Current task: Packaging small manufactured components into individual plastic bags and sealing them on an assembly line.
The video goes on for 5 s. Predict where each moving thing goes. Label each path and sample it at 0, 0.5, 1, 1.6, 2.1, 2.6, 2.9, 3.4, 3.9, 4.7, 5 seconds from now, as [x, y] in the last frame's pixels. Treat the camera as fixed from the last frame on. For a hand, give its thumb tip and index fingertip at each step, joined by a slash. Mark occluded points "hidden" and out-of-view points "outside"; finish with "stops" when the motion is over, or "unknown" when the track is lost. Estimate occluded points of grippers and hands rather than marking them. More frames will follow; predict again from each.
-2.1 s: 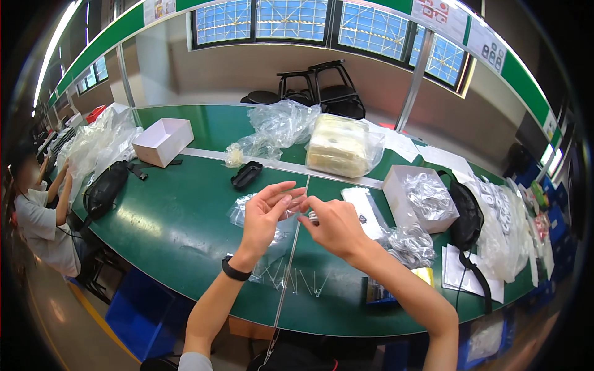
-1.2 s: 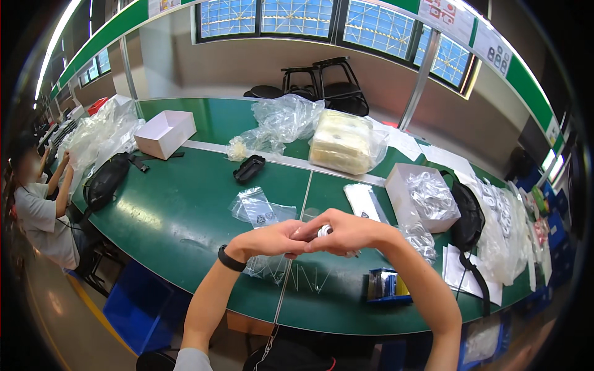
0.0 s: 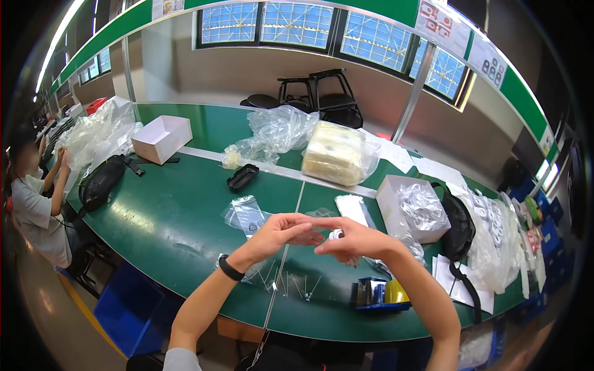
coiled white cable: [337, 237] [364, 204] [343, 200] [326, 206] [318, 213] [302, 237] [305, 224] [305, 221] [307, 238] [299, 238] [305, 262]
small clear plastic bag: [316, 221] [311, 215] [314, 215] [309, 219] [310, 229] [297, 252] [301, 238] [303, 230] [309, 231] [305, 230] [307, 256]
left hand: [309, 224]/[320, 224] [305, 223]/[306, 228] [306, 223]/[313, 230] [309, 228]/[314, 220] [314, 237]/[320, 221] [311, 231]/[318, 227] [310, 227]/[314, 217] [311, 230]/[310, 206] [315, 241]/[323, 225] [309, 231]/[314, 224] [311, 235]/[315, 232]
right hand: [318, 251]/[304, 225] [362, 183]/[346, 187] [354, 179]/[332, 190] [330, 183]/[324, 194] [312, 199]/[318, 196] [306, 214]/[300, 209] [317, 206]/[318, 207] [319, 221]/[319, 219] [325, 208]/[329, 206] [308, 232]/[292, 234] [307, 254]/[301, 248]

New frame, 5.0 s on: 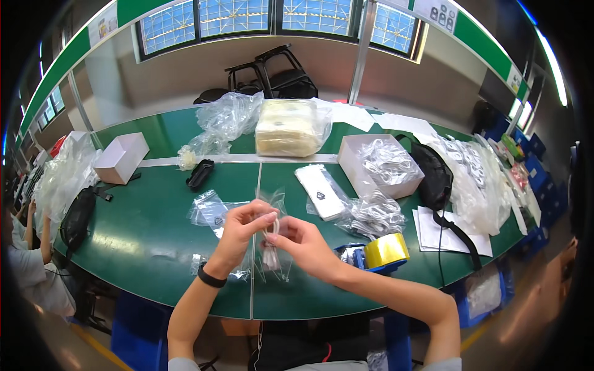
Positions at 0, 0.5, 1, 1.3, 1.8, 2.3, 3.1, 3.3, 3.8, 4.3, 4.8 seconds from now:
coiled white cable: [272, 243] [262, 192] [254, 170] [259, 179] [256, 190] [272, 191] [261, 216] [258, 208] [249, 210] [254, 211] [246, 185]
small clear plastic bag: [272, 237] [262, 188] [254, 167] [259, 175] [256, 187] [271, 186] [265, 208] [262, 201] [253, 203] [258, 205] [244, 183]
left hand: [271, 214]/[275, 210] [252, 161]/[261, 158] [256, 144]/[260, 140] [260, 150]/[266, 148] [252, 168]/[257, 162] [270, 159]/[270, 161] [268, 185]/[267, 190] [259, 180]/[256, 184] [255, 174]/[255, 179] [261, 176]/[261, 179] [240, 144]/[243, 150]
right hand: [270, 234]/[265, 229] [259, 185]/[261, 188] [261, 148]/[261, 135] [266, 145]/[264, 135] [257, 157]/[255, 148] [279, 144]/[281, 142] [283, 172]/[283, 174] [274, 168]/[275, 172] [269, 163]/[271, 165] [271, 167]/[274, 168] [325, 138]/[318, 139]

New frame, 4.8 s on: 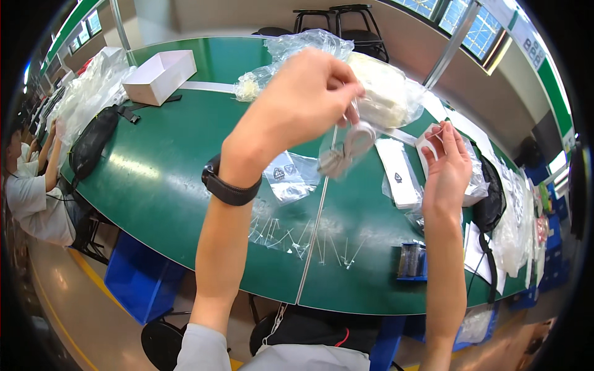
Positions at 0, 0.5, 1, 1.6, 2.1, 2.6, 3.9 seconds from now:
coiled white cable: [348, 148] [303, 110] [315, 116] [399, 156] [447, 213] [453, 262] [489, 164]
small clear plastic bag: [346, 145] [303, 104] [313, 111] [399, 150] [447, 206] [454, 258] [490, 161]
left hand: [358, 94]/[354, 102] [306, 46]/[312, 50] [325, 54]/[329, 59] [408, 101]/[409, 99] [454, 176]/[460, 148] [435, 235]/[462, 231] [439, 180]/[438, 175]
right hand: [442, 126]/[432, 123] [284, 242]/[278, 236] [282, 280]/[274, 256] [402, 168]/[414, 136] [461, 179]/[459, 174] [467, 234]/[473, 227] [497, 164]/[498, 160]

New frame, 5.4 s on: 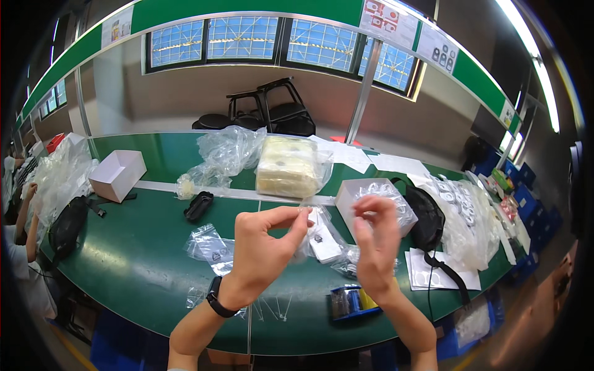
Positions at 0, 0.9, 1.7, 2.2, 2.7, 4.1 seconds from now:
white cable in clear bag: [301, 243] [304, 248] [303, 264] [279, 259] [223, 220] [237, 226]
left hand: [307, 217]/[312, 216] [310, 219]/[317, 226] [309, 251]/[306, 249] [281, 239]/[275, 240] [225, 188]/[229, 194] [237, 194]/[238, 198]
right hand: [337, 231]/[343, 206] [321, 226]/[319, 214] [317, 245]/[316, 239] [304, 218]/[301, 218] [286, 221]/[285, 217] [247, 318]/[238, 305]

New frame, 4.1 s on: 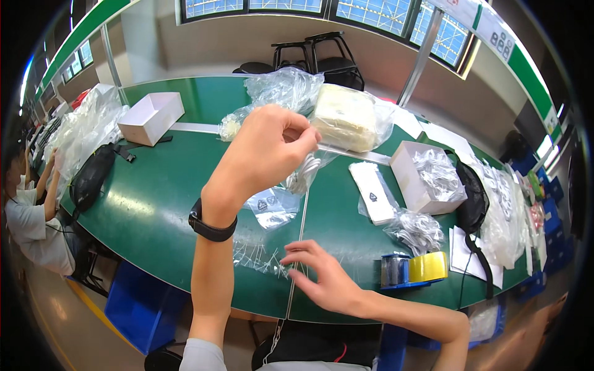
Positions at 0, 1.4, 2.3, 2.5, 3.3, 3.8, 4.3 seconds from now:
white cable in clear bag: [304, 172] [395, 224] [426, 243] [418, 239] [440, 175] hidden hidden
white cable in clear bag: hidden hidden hidden hidden hidden [425, 212] [395, 201]
left hand: [311, 134]/[307, 139] [393, 177]/[400, 167] [408, 225]/[419, 213] [414, 222]/[415, 213] [363, 143]/[364, 147] [368, 147]/[364, 152] [397, 175]/[396, 155]
right hand: [293, 278]/[284, 263] [422, 187]/[421, 180] [431, 230]/[447, 210] [424, 226]/[437, 206] [427, 192]/[433, 192] [429, 201]/[425, 202] [410, 179]/[390, 169]

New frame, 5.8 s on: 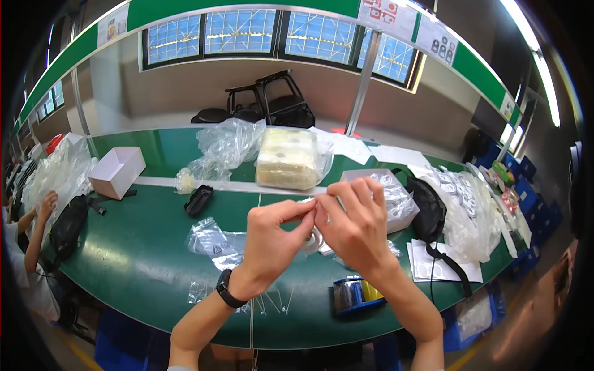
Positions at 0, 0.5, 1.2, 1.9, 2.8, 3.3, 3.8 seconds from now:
white cable in clear bag: [313, 238] [305, 226] [241, 197] [249, 203] [317, 218] [325, 243] [344, 262]
left hand: [313, 210]/[315, 199] [295, 197]/[299, 189] [224, 155]/[231, 146] [241, 161]/[246, 151] [306, 195]/[306, 188] [307, 211]/[311, 199] [304, 257]/[331, 253]
right hand: [324, 207]/[323, 198] [354, 174]/[348, 177] [272, 305]/[272, 301] [293, 319]/[289, 313] [331, 190]/[325, 187] [349, 209]/[344, 204] [365, 243]/[353, 238]

